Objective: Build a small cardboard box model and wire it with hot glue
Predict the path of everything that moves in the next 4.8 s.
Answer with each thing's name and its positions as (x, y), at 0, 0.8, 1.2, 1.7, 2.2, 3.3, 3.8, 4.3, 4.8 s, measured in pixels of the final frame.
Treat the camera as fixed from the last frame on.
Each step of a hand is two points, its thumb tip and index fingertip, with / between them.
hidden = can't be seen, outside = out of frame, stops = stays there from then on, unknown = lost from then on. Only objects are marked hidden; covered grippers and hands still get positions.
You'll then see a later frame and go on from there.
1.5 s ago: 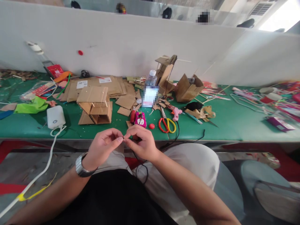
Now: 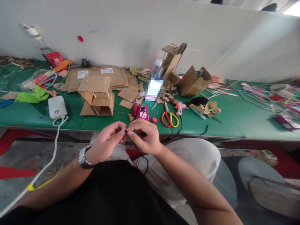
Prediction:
left hand: (125, 131)/(125, 133) (125, 131)/(126, 133) (124, 132)/(125, 133) (124, 130)/(125, 132) (124, 129)/(125, 130) (122, 127)/(122, 129) (120, 125)/(119, 126) (124, 132)/(125, 121) (125, 131)/(125, 129)

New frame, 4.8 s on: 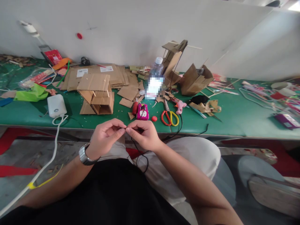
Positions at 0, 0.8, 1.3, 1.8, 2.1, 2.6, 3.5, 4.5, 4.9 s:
left hand: (125, 129)/(125, 128) (125, 132)/(123, 129) (122, 131)/(120, 129) (121, 131)/(119, 129) (120, 130)/(118, 129) (123, 131)/(122, 125) (123, 133)/(122, 124) (121, 128)/(119, 125) (121, 128)/(118, 125)
right hand: (126, 129)/(126, 133) (126, 129)/(127, 132) (128, 128)/(128, 132) (128, 127)/(129, 132) (129, 127)/(130, 132) (128, 128)/(130, 131) (129, 127)/(130, 130) (132, 124)/(133, 129) (133, 123)/(135, 128)

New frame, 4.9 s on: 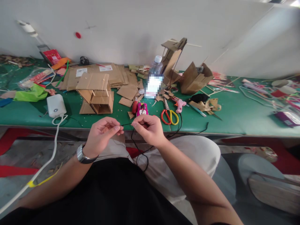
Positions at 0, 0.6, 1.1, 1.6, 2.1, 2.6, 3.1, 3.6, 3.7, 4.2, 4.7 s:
left hand: (120, 127)/(117, 125) (125, 131)/(124, 122) (121, 127)/(122, 123) (122, 127)/(123, 126) (124, 129)/(123, 128) (120, 125)/(116, 125) (117, 123)/(114, 121) (116, 123)/(112, 120) (113, 121)/(109, 120) (120, 128)/(122, 128) (119, 125)/(119, 125)

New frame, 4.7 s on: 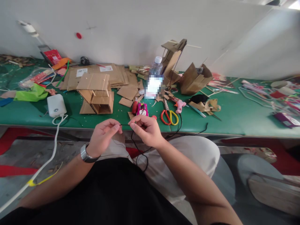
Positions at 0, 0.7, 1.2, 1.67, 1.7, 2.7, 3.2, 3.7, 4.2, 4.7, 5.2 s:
left hand: (119, 125)/(119, 125) (113, 120)/(115, 122) (118, 125)/(119, 124) (116, 124)/(117, 125) (116, 124)/(117, 125) (122, 129)/(121, 126) (121, 126)/(122, 127) (126, 132)/(125, 135) (125, 131)/(124, 132) (121, 126)/(121, 128) (123, 132)/(123, 134)
right hand: (130, 124)/(130, 126) (126, 126)/(127, 125) (121, 131)/(122, 130) (124, 128)/(125, 130) (124, 128)/(125, 130) (125, 129)/(125, 130) (126, 127)/(126, 128) (126, 130)/(121, 129) (127, 129)/(124, 129) stops

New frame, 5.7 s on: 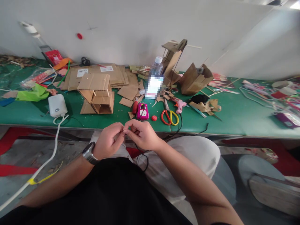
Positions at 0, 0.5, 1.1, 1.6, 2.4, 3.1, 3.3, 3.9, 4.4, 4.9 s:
left hand: (125, 132)/(123, 137) (122, 127)/(123, 131) (124, 132)/(122, 134) (122, 133)/(122, 135) (122, 132)/(121, 135) (122, 131)/(122, 133) (121, 131)/(120, 132) (120, 129)/(120, 130) (119, 129)/(121, 129) (119, 128)/(118, 131)

